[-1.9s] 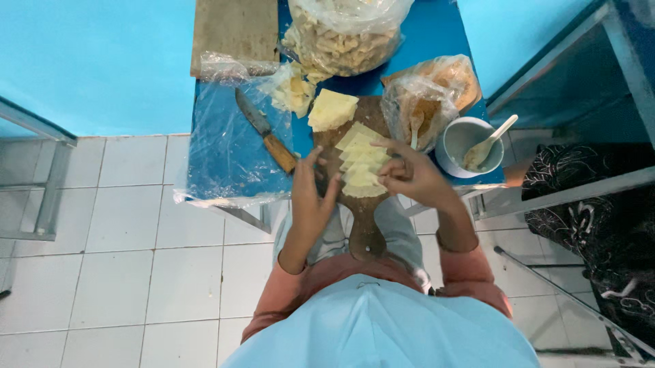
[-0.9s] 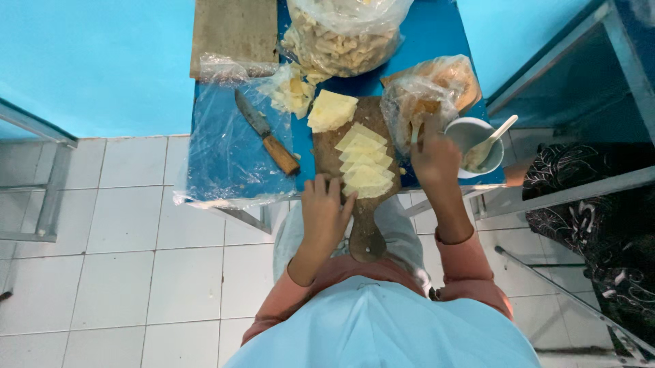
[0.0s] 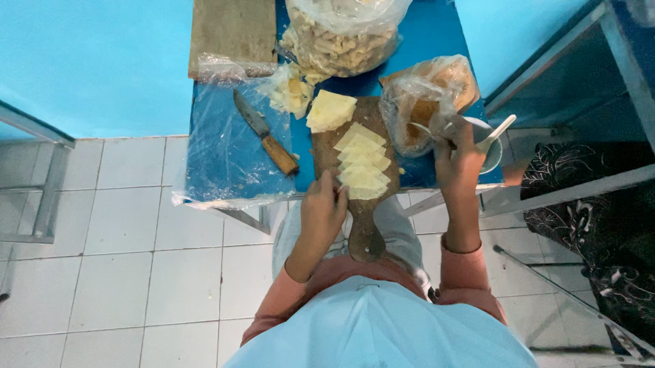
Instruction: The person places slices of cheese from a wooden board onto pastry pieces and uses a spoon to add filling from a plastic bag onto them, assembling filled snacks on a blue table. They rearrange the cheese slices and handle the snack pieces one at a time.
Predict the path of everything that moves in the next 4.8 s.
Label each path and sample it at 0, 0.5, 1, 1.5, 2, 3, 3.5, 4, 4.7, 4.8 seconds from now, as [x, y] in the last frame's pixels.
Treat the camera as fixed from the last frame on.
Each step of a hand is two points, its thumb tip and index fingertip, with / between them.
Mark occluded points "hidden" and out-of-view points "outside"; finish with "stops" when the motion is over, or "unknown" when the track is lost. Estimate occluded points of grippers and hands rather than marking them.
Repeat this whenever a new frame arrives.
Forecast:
small white plastic filling spoon: [423, 129] [432, 131] [412, 156] [373, 186] [373, 187] [416, 132] stops
left hand: [345, 189]/[337, 174] [346, 189]/[340, 169] [347, 189]/[341, 168] [347, 184]/[340, 168] [350, 185]/[347, 172] [357, 192]/[359, 185] [358, 193]/[362, 178] [357, 203]/[356, 189] [359, 198]/[358, 187] [356, 192]/[358, 185]
right hand: [440, 136]/[452, 118] [460, 131]/[473, 116] [447, 154]/[461, 139] [404, 201]/[403, 197] [408, 207]/[406, 206] [382, 188]/[396, 165] [366, 194]/[373, 174] [373, 199]/[370, 184] [369, 190]/[370, 162] [368, 186]/[368, 158]

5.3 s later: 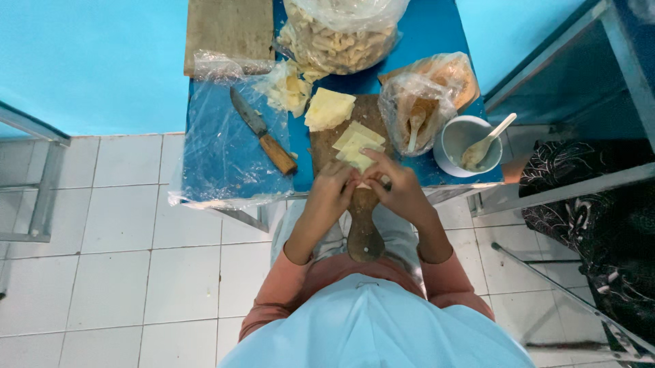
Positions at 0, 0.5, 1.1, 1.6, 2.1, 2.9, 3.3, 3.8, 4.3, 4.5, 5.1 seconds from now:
small white plastic filling spoon: [414, 130] [414, 130] [414, 130] [414, 130] [414, 130] [414, 130] [414, 130] [414, 130] [416, 122] [422, 120] [427, 124]
thin yellow pastry wrapper: [361, 183] [360, 182] [361, 183] [360, 180] [355, 166] [368, 177] [439, 141] hidden hidden hidden hidden
left hand: [356, 181]/[357, 177] [352, 186]/[355, 180] [352, 180]/[353, 174] [350, 178]/[350, 170] [345, 175]/[340, 145] [368, 182]/[351, 141] [339, 171]/[326, 144] [345, 172]/[335, 155] [348, 177]/[338, 169] [347, 172]/[341, 164] [340, 177]/[338, 165]
right hand: [366, 183]/[363, 150] [366, 183]/[358, 155] [364, 179]/[358, 153] [365, 174]/[361, 158] [365, 169]/[362, 142] [375, 181]/[384, 144] [434, 148]/[503, 138] [434, 102]/[460, 64] [411, 139]/[428, 112] [426, 125]/[441, 102] [437, 132]/[449, 106]

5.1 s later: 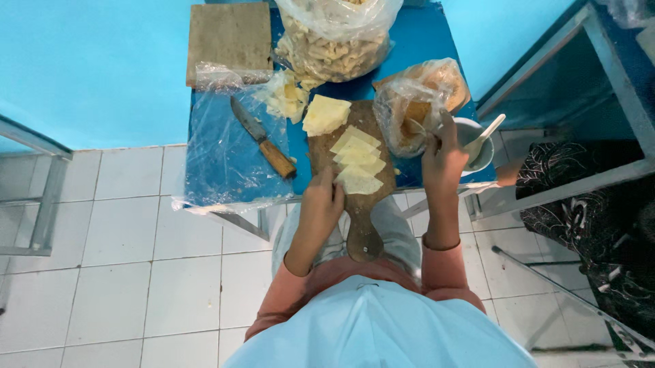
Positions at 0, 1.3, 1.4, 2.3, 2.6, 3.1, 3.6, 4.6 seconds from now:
small white plastic filling spoon: [422, 129] [371, 178] [370, 182] [407, 136] stops
left hand: [339, 183]/[337, 171] [339, 183]/[338, 170] [339, 183]/[337, 169] [350, 186]/[354, 175] [351, 188]/[353, 180] [352, 186]/[351, 175] [352, 191]/[352, 186] [349, 189]/[352, 179]
right hand: [432, 136]/[442, 111] [399, 185]/[406, 173] [397, 189]/[399, 186] [385, 179]/[403, 157] [380, 187]/[393, 157] [367, 188]/[384, 162] [364, 201]/[374, 164] [363, 189]/[366, 157]

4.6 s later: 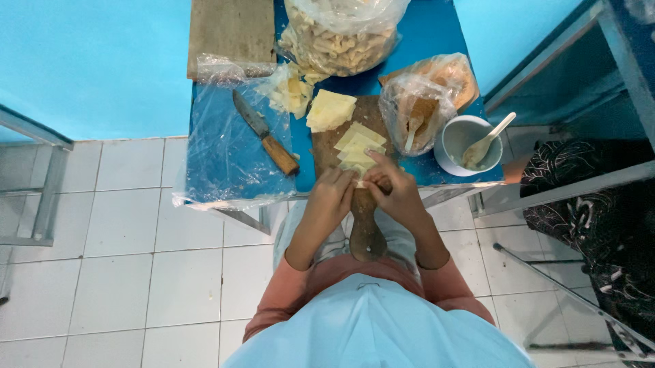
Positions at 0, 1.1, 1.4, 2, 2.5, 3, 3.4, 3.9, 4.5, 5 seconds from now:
thin yellow pastry wrapper: [361, 183] [358, 181] [359, 181] [357, 170] [369, 173] [400, 103] hidden hidden hidden hidden
left hand: [352, 185]/[355, 175] [351, 186]/[353, 179] [350, 183]/[351, 179] [349, 170]/[350, 155] [365, 175]/[355, 151] [346, 166]/[335, 149] [346, 168]/[336, 154] [347, 166]/[338, 148] [353, 174]/[340, 153] [355, 179]/[344, 160]
right hand: [366, 185]/[369, 153] [366, 183]/[361, 156] [362, 185]/[359, 160] [365, 176]/[363, 156] [377, 171]/[386, 142] [408, 114]/[402, 60] [423, 106]/[439, 73] [414, 144]/[425, 129] outside outside

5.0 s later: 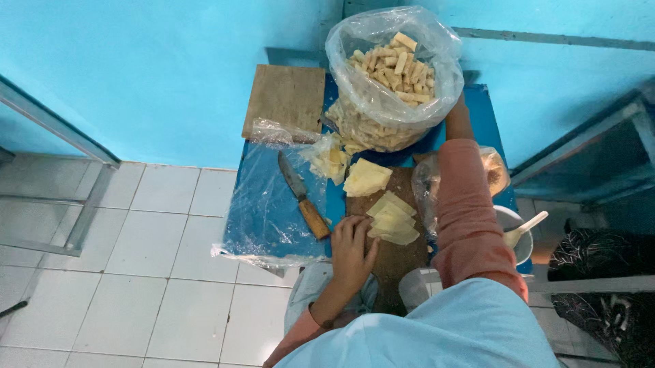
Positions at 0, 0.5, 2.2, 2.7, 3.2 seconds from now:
large clear bag of rolled snacks: [390, 82] [390, 82] [392, 85] [402, 70] [404, 71]
left hand: [377, 239]/[369, 219] [376, 236]/[371, 216] [374, 140]/[354, 97] [395, 114]/[349, 30] [389, 114]/[353, 37]
right hand: [428, 43]/[429, 26] [426, 26]/[427, 21] [433, 51]/[435, 46] unknown

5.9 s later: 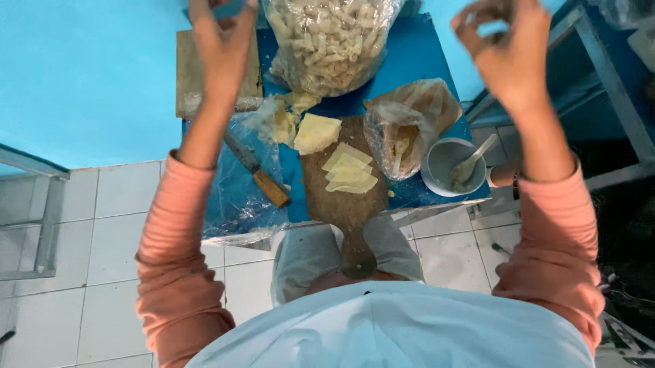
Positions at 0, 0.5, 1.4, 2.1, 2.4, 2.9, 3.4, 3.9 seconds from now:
small white plastic filling spoon: [399, 155] [399, 155] [408, 144] [426, 147] [390, 172] [360, 188] [357, 186] [432, 167]
left hand: [258, 0]/outside [356, 216]/[355, 196] [341, 180]/[334, 170] [337, 183]/[330, 163] [333, 184]/[322, 167] [334, 187]/[326, 171] [337, 188]/[334, 176] [338, 189]/[332, 174]

